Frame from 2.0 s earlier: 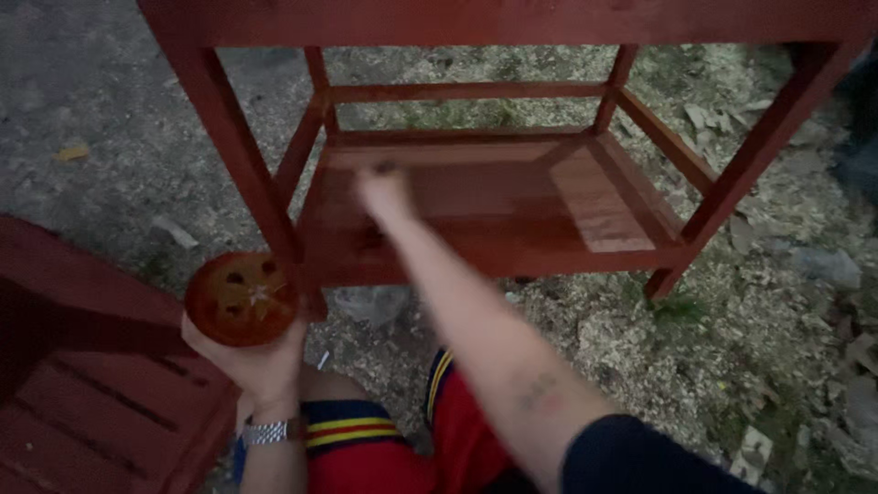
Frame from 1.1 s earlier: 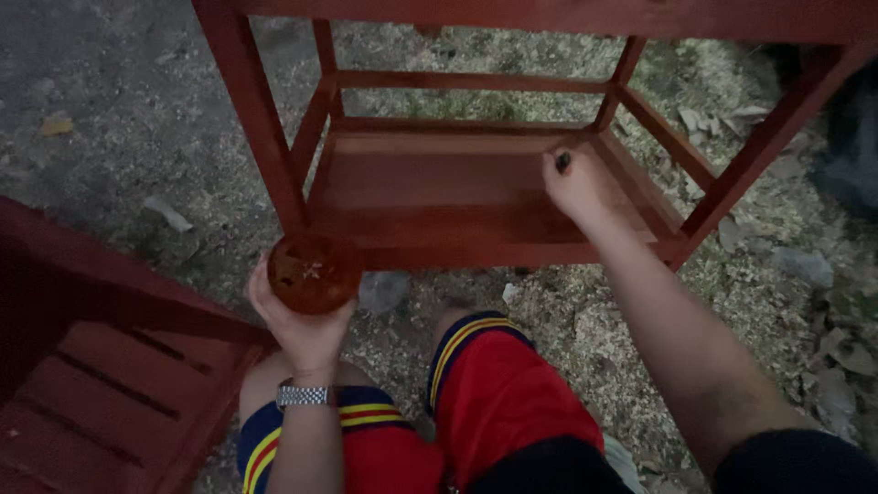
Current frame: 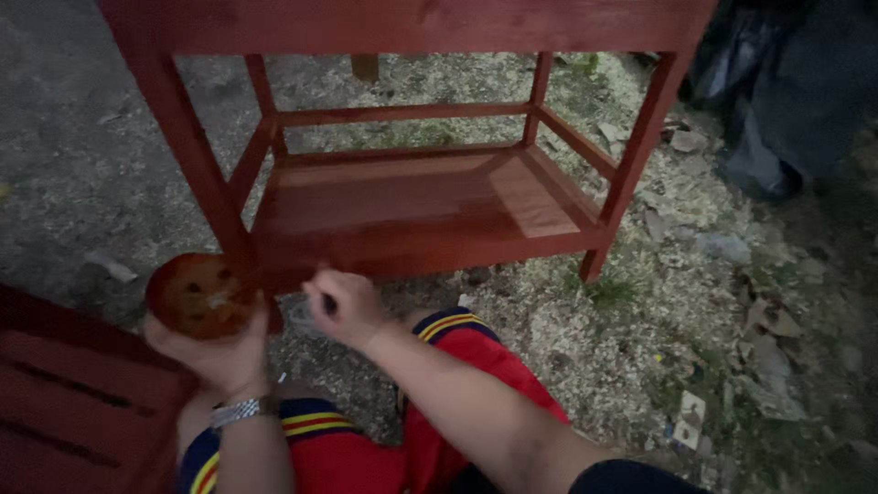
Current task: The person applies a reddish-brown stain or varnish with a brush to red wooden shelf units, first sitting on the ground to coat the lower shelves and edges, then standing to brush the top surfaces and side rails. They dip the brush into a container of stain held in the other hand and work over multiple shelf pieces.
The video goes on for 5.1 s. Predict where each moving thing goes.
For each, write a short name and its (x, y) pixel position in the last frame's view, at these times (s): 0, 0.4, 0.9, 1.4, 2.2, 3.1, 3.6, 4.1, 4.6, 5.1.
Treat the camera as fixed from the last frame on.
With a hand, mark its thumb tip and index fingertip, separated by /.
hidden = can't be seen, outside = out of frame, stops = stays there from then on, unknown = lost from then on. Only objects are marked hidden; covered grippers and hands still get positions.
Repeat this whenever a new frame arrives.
cut plastic bottle stain container: (200, 296) (263, 298) (281, 281) (265, 298) (409, 227) (437, 193) (272, 176) (260, 216) (240, 213) (261, 217)
paintbrush with orange and black handle: (327, 291) (537, 196) (337, 174) (505, 171) (510, 178) (470, 187) (362, 140) (319, 181) (337, 175) (370, 170)
left hand: (265, 296)/(159, 298) (294, 319)/(221, 277) (311, 305)/(231, 269) (306, 317)/(210, 285) (428, 245)/(371, 211) (442, 223)/(417, 175) (311, 206)/(226, 177) (295, 248)/(221, 204) (277, 247)/(199, 203) (298, 251)/(226, 205)
right hand: (316, 292)/(328, 297) (525, 182)/(523, 195) (320, 163)/(327, 182) (481, 157)/(489, 158) (497, 168)/(493, 167) (469, 195)/(459, 193) (397, 122)/(388, 129) (308, 174)/(311, 178) (319, 164)/(322, 171) (362, 164)/(362, 167)

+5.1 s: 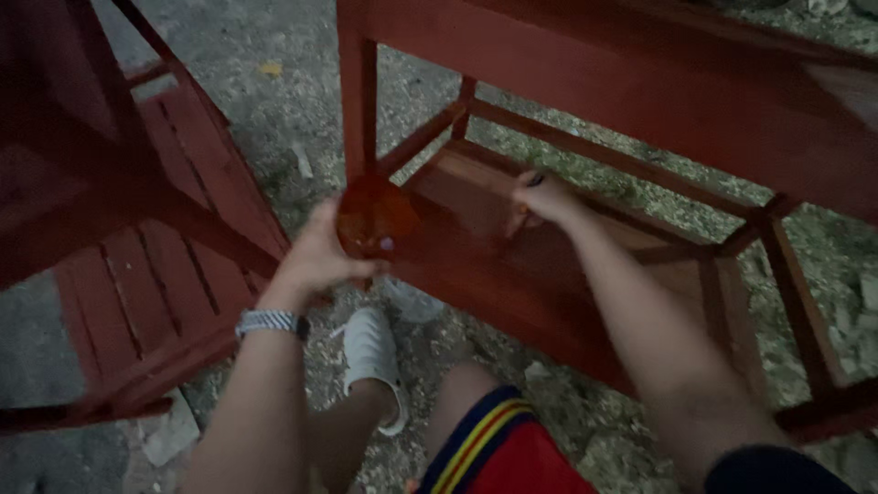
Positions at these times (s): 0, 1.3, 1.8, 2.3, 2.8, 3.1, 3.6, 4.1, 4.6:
cut plastic bottle stain container: (375, 220) (423, 247) (436, 248) (427, 249) (473, 258) (472, 266) (512, 270) (541, 263) (548, 261)
paintbrush with orange and black handle: (520, 209) (589, 262) (613, 267) (598, 270) (611, 273) (588, 262) (624, 283) (690, 338) (736, 369)
left hand: (385, 269)/(356, 193) (422, 299)/(396, 212) (440, 298)/(416, 211) (431, 302)/(405, 217) (470, 311)/(454, 225) (470, 319)/(464, 238) (506, 322)/(495, 238) (536, 311)/(527, 232) (547, 314)/(532, 228)
right hand: (516, 199)/(514, 203) (590, 244)/(588, 248) (604, 243)/(603, 254) (593, 255)/(592, 260) (608, 256)/(607, 258) (577, 246)/(575, 252) (614, 264)/(612, 264) (679, 325)/(681, 326) (729, 356)/(737, 363)

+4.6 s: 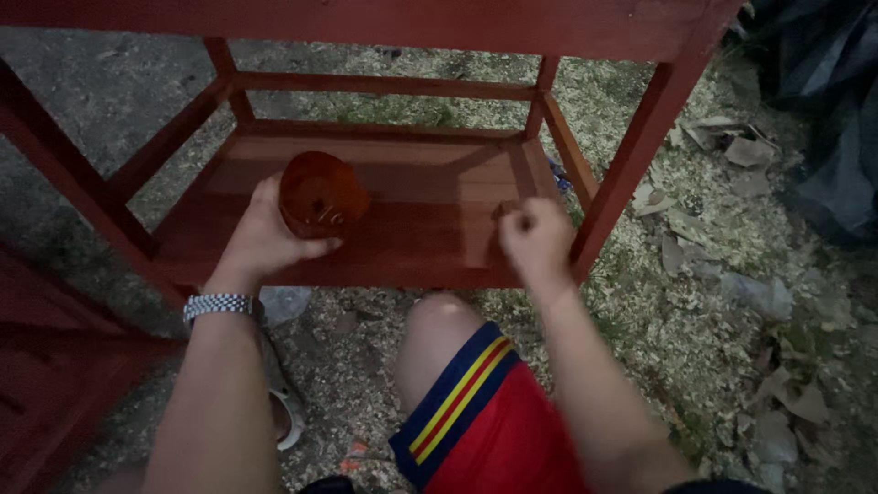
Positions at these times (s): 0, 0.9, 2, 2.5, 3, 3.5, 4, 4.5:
cut plastic bottle stain container: (322, 196) (211, 226) (171, 270) (136, 286) (134, 280) (118, 250) (116, 242) (106, 238)
paintbrush with orange and black handle: (519, 221) (372, 225) (212, 202) (217, 199) (200, 185) (219, 127) (197, 114) (260, 191)
left hand: (338, 245)/(297, 171) (219, 285)/(186, 206) (167, 325)/(149, 257) (136, 333)/(141, 264) (134, 331)/(143, 260) (129, 302)/(110, 229) (129, 298)/(101, 216) (138, 285)/(100, 216)
right hand: (510, 213)/(518, 216) (373, 221)/(376, 228) (187, 190)/(198, 198) (200, 191)/(207, 197) (180, 174)/(192, 180) (223, 118)/(221, 120) (202, 99)/(203, 107) (299, 172)/(286, 175)

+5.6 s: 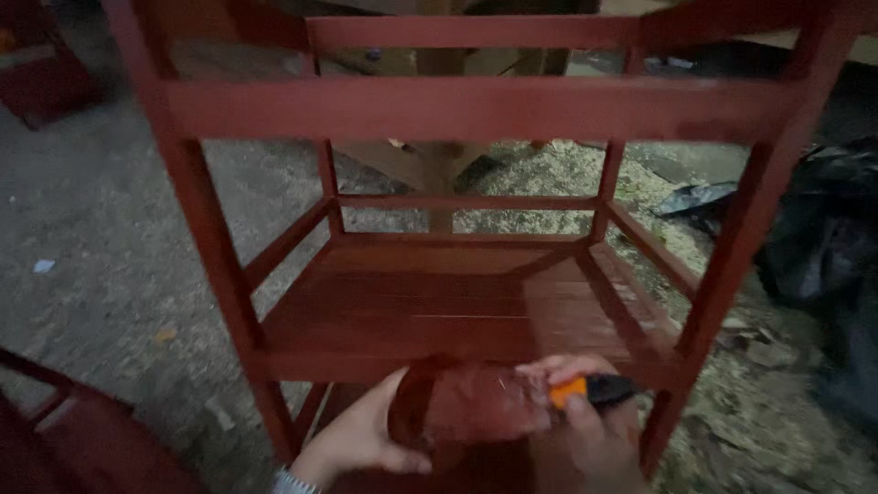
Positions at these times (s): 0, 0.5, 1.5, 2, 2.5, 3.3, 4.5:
cut plastic bottle stain container: (432, 405) (458, 402) (338, 341) (511, 297) (562, 291) (477, 225) (566, 233)
paintbrush with orange and black handle: (528, 398) (553, 393) hidden (646, 345) (646, 299) (541, 202) (698, 318)
left hand: (430, 467)/(439, 368) outside/(457, 346) (343, 433)/(268, 224) (518, 386)/(480, 210) (580, 377)/(540, 222) (479, 301)/(451, 158) (557, 303)/(543, 176)

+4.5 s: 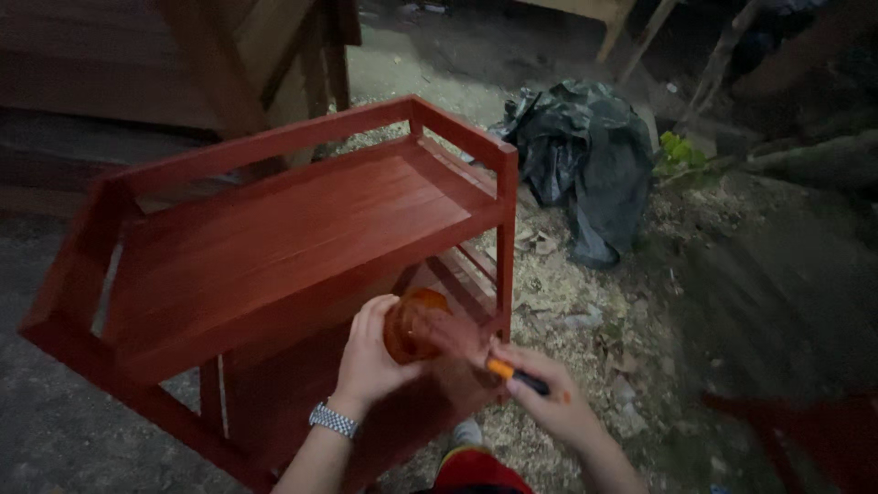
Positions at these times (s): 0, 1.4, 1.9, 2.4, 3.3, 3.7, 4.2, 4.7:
cut plastic bottle stain container: (416, 327) (410, 293) (362, 317) (266, 342) (176, 395) (83, 475) outside outside
paintbrush with orange and black handle: (476, 351) (524, 229) (525, 238) (435, 274) (486, 268) (300, 337) (374, 298) (46, 454)
left hand: (424, 362)/(393, 299) (443, 311)/(394, 281) (394, 334)/(345, 306) (314, 352)/(239, 336) (231, 390)/(140, 401) (150, 443)/outside (123, 463)/outside outside
right hand: (509, 384)/(497, 353) (529, 257)/(527, 223) (525, 264)/(526, 242) (451, 287)/(441, 269) (468, 280)/(463, 269) (293, 354)/(298, 347) (376, 324)/(374, 307) (95, 473)/(88, 443)

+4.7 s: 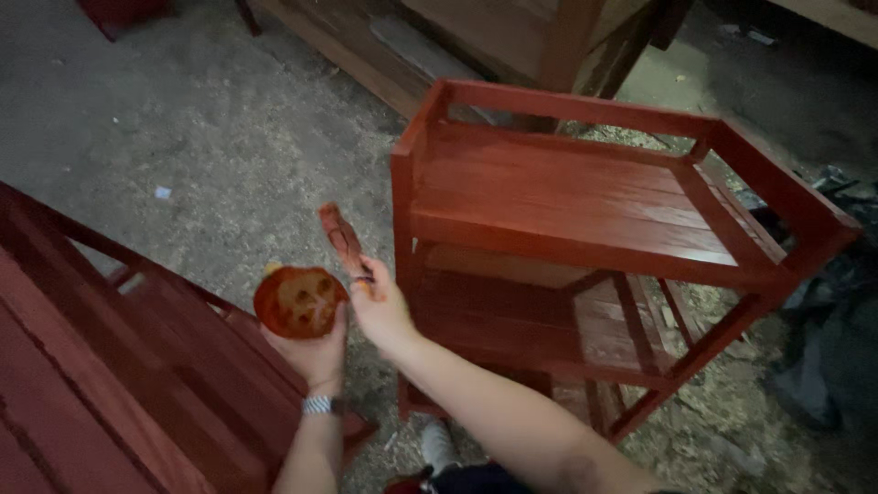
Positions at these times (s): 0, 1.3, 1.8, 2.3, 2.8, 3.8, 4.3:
cut plastic bottle stain container: (299, 302) (367, 279) (395, 267) (388, 284) (392, 278) (390, 226) (396, 222)
paintbrush with orange and black handle: (347, 247) (434, 209) (434, 160) (421, 192) (457, 120) (438, 183) (438, 187)
left hand: (343, 306)/(266, 307) (404, 291)/(339, 272) (429, 278)/(368, 261) (424, 291)/(359, 282) (430, 285)/(369, 273) (426, 240)/(370, 215) (430, 238)/(376, 205)
right hand: (361, 278)/(365, 257) (455, 215)/(437, 202) (455, 184)/(439, 154) (432, 191)/(420, 186) (463, 142)/(455, 133) (463, 187)/(453, 185) (465, 195)/(448, 187)

